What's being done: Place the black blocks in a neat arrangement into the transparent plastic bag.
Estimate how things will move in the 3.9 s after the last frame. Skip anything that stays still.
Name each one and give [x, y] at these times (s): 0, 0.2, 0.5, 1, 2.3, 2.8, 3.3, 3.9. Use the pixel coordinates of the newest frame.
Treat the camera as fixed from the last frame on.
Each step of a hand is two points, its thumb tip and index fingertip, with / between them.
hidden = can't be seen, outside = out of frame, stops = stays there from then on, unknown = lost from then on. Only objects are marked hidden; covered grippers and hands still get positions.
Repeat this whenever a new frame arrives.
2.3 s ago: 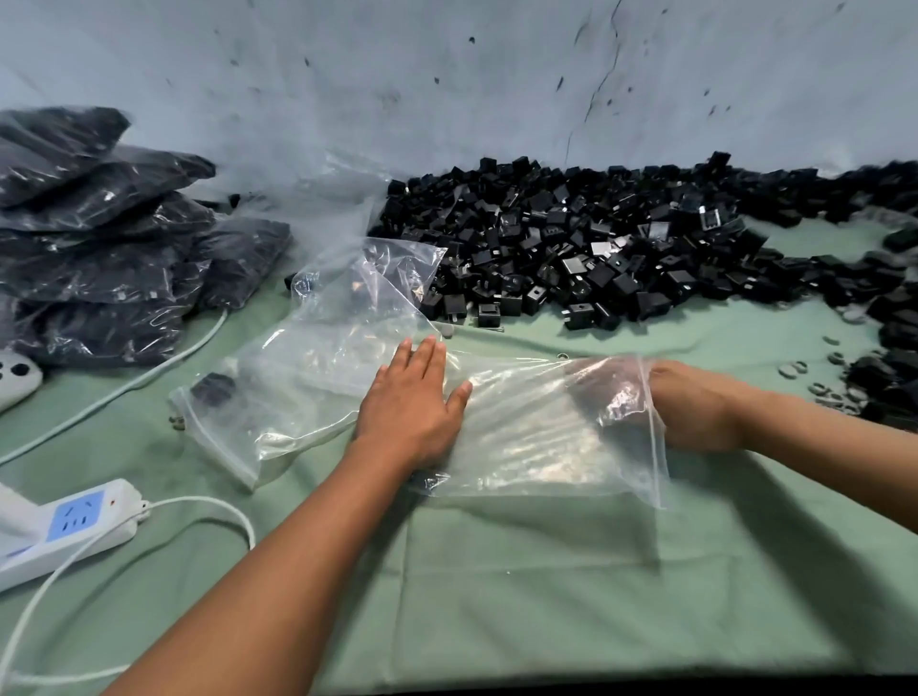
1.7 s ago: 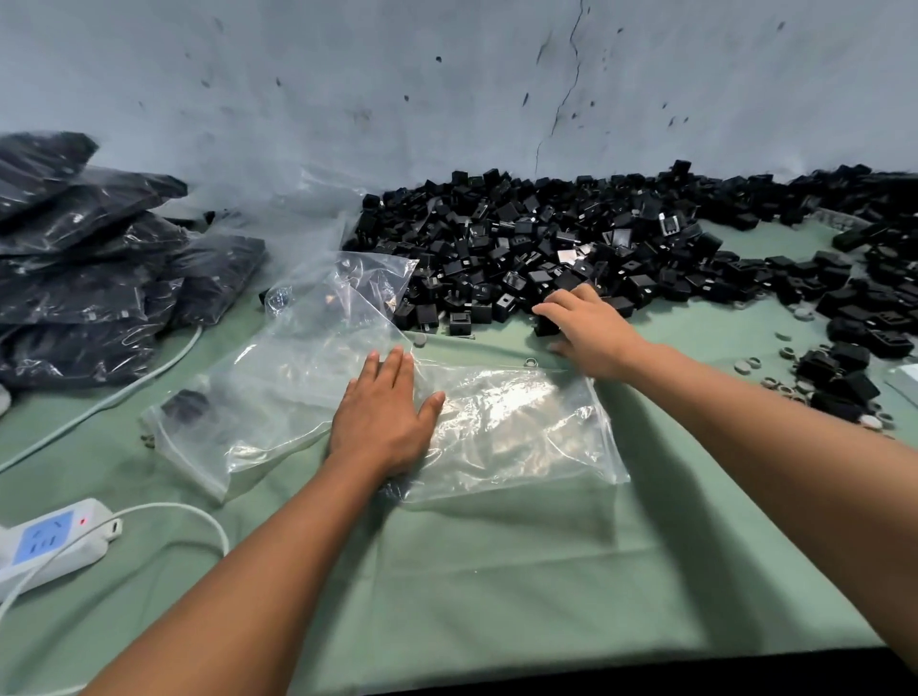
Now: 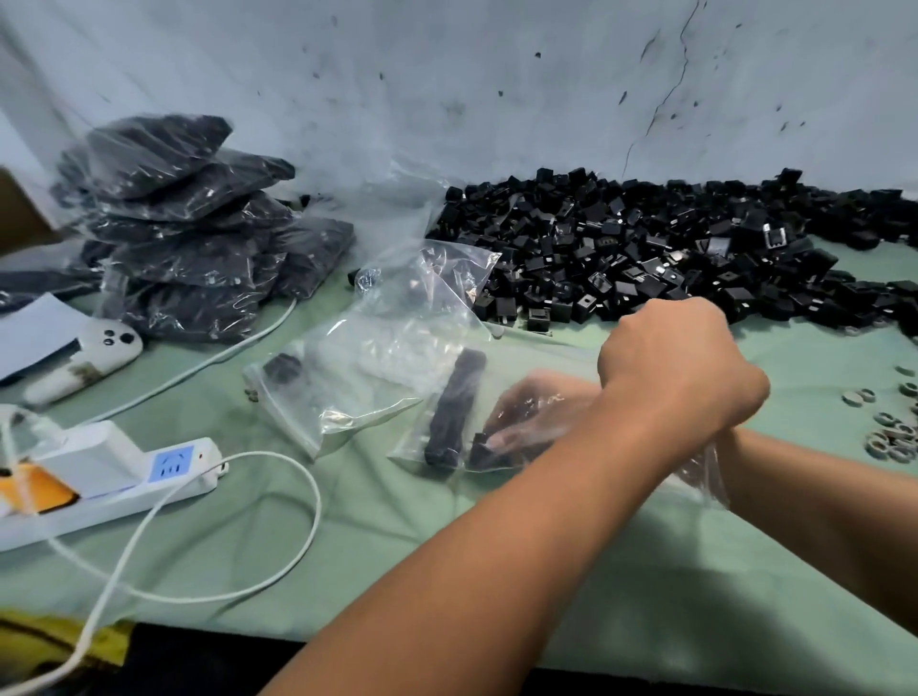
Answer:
transparent plastic zip bag: hidden hidden hidden [543, 421] [560, 413] [555, 417] [550, 420] [551, 430]
small black block: hidden hidden hidden [661, 333] hidden hidden [487, 424] [487, 424]

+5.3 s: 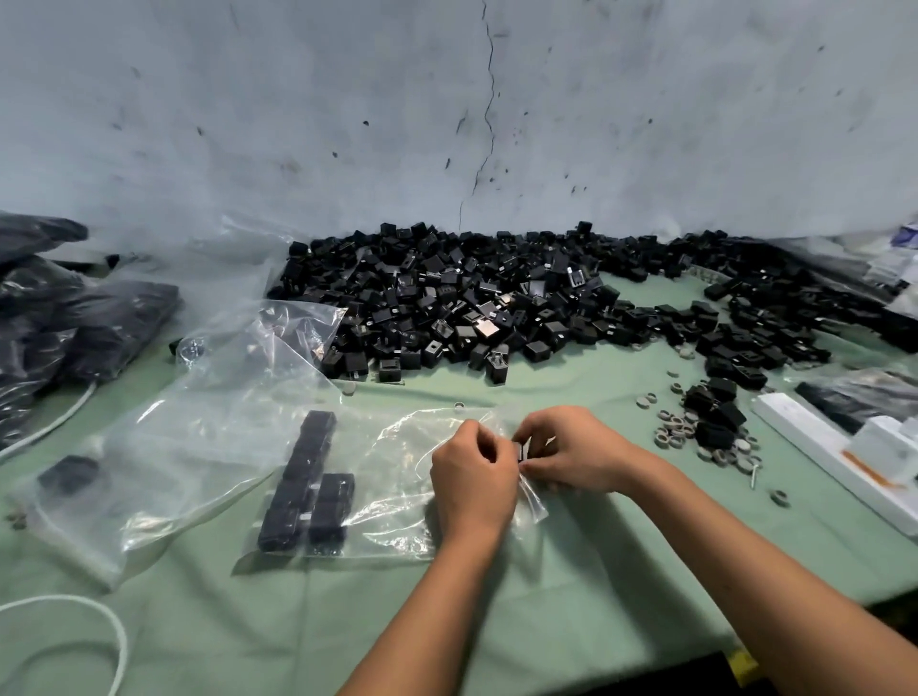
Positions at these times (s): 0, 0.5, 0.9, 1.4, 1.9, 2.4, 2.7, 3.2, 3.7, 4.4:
transparent plastic zip bag: [402, 484] [411, 471] [419, 469] [412, 476] [423, 489] [417, 489] [419, 487] [423, 475] [433, 462] [439, 464]
small black block: [522, 449] [465, 455] [417, 460] [354, 466] stops
small black block: [496, 369] [496, 369] [496, 369] [496, 369] [497, 363] [560, 385] [558, 447] [453, 495] [404, 471] [347, 444]
left hand: [496, 438]/[496, 455] [537, 393]/[526, 403] [546, 384]/[534, 395] [526, 391]/[518, 403] [527, 456]/[523, 469] [520, 449]/[518, 466] [510, 440]/[513, 455] [543, 403]/[537, 422] [398, 382]/[398, 402] [305, 434]/[299, 444]

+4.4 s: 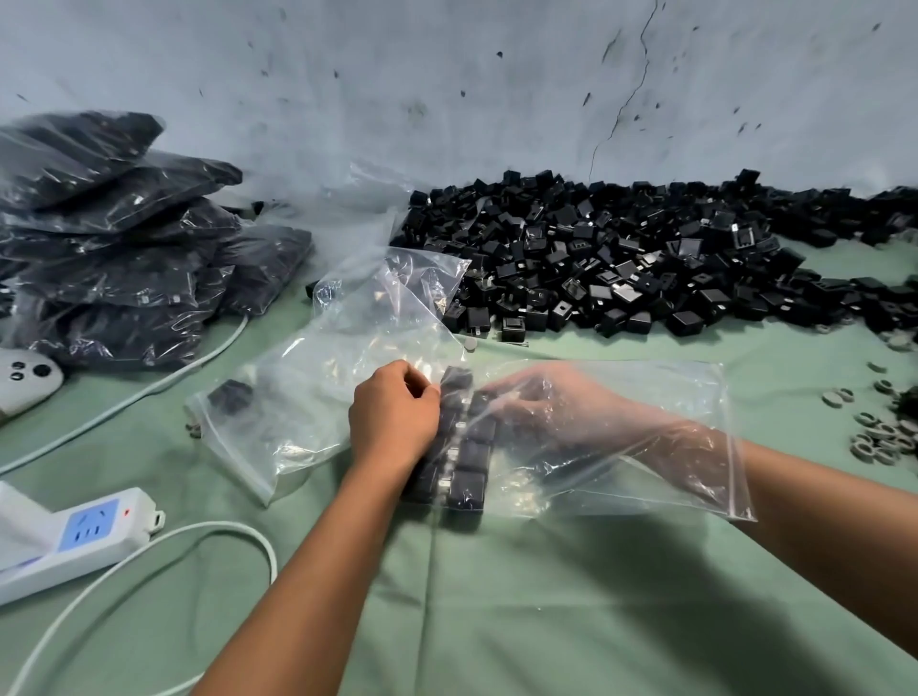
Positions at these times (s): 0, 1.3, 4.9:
transparent plastic zip bag: [571, 438] [557, 452] [569, 452]
left hand: [429, 386]/[424, 395] [524, 404]/[479, 356] [484, 388]/[482, 354]
right hand: [511, 440]/[484, 424] [597, 340]/[610, 313] unknown

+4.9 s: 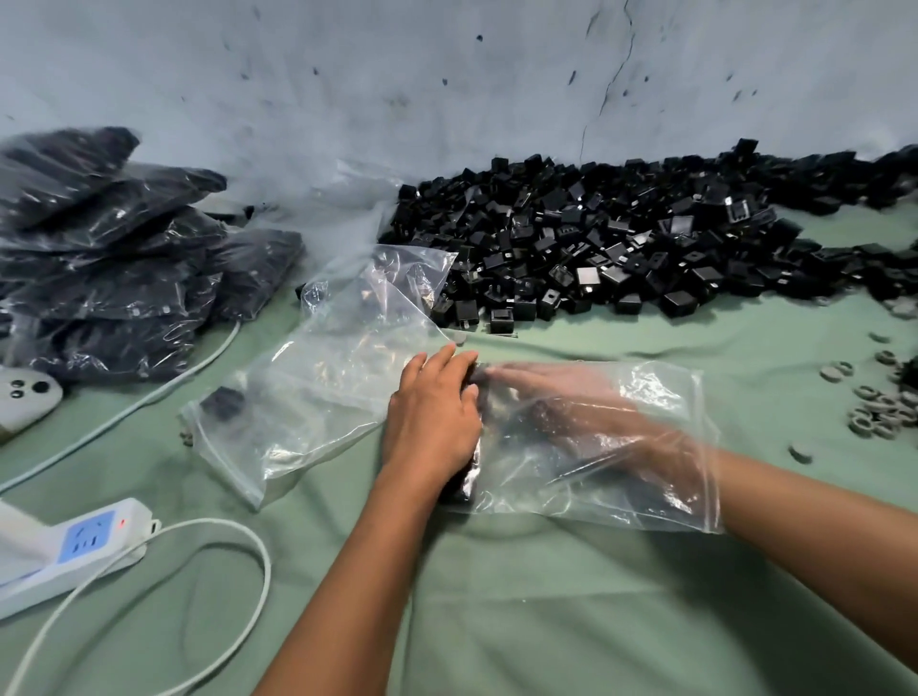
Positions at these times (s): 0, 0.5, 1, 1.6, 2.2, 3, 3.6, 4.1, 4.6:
transparent plastic zip bag: [559, 442] [557, 438] [566, 441] [569, 440] [547, 437] [546, 438] [541, 440] stops
small black block: [628, 304] [628, 304] [628, 304] [629, 298] [702, 377] hidden hidden [503, 487] [503, 487]
left hand: [471, 382]/[469, 347] [486, 379]/[485, 345] [486, 381]/[481, 344] [486, 381]/[479, 342] [532, 332]/[512, 347] [692, 357]/[683, 369] unknown

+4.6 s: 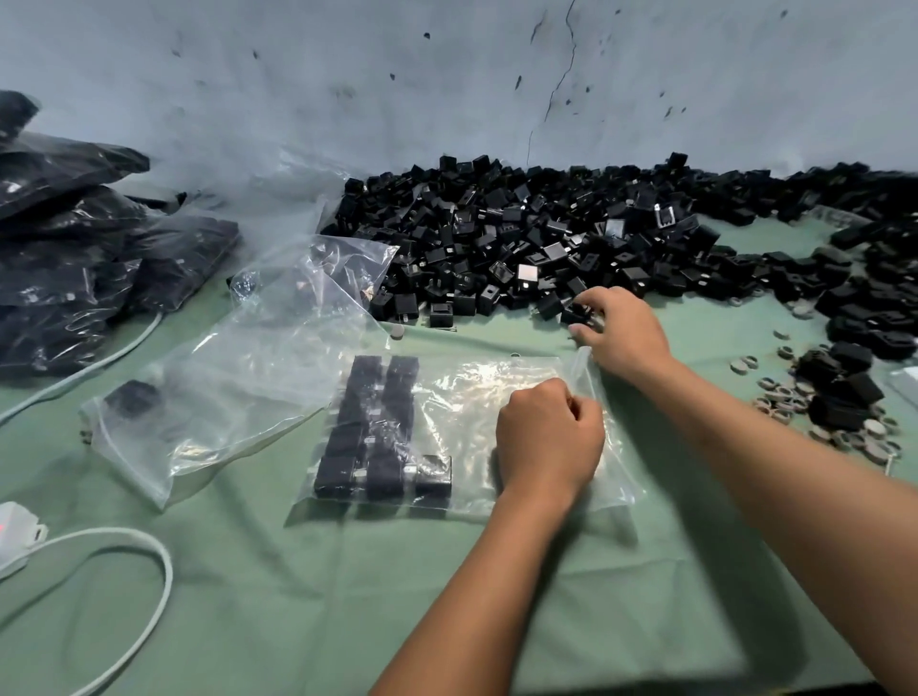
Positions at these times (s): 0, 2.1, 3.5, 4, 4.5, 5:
transparent plastic zip bag: [470, 435] [483, 428] [476, 426] [487, 429] [489, 434] [482, 428]
small black block: [578, 314] [453, 419] [460, 418] hidden hidden hidden
small black block: hidden [553, 313] [553, 313] [553, 313] [559, 320] [627, 419]
left hand: [575, 395]/[568, 422] [443, 311]/[448, 339] [441, 375]/[421, 355] [446, 383]/[421, 344] [452, 385]/[420, 345] [453, 386]/[421, 345]
right hand: [572, 325]/[576, 303] [460, 425]/[445, 427] [443, 424]/[436, 414] [608, 411]/[590, 410] [557, 335]/[538, 312] [605, 438]/[586, 421]

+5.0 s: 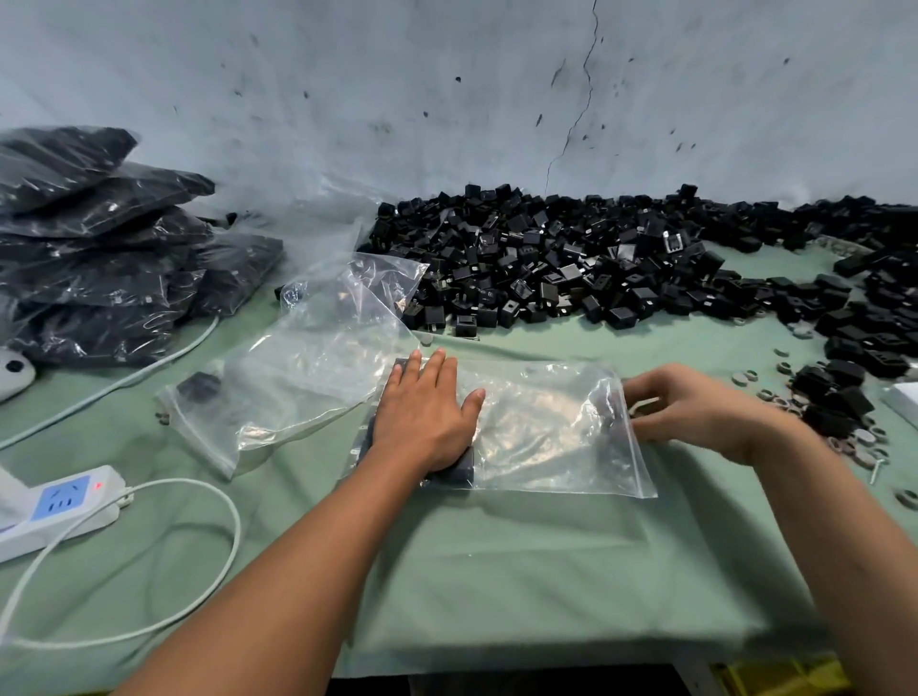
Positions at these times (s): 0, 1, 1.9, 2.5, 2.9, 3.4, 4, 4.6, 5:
small black block: [631, 410] [480, 402] [465, 405] [461, 407] [477, 402] hidden hidden hidden hidden
small black block: [465, 326] [465, 326] [465, 326] [465, 326] [465, 326] [465, 326] [465, 326] [462, 325] [493, 319]
left hand: [478, 385]/[449, 350] [477, 381]/[450, 350] [446, 335]/[449, 360] [437, 353]/[429, 347] [469, 376]/[447, 343] stops
right hand: [613, 435]/[597, 419] [496, 399]/[486, 400] [488, 403]/[475, 400] [485, 395]/[476, 398] [499, 395]/[482, 387] [564, 391]/[536, 397] [613, 419]/[610, 439] [479, 334]/[448, 317] [494, 326]/[495, 320]

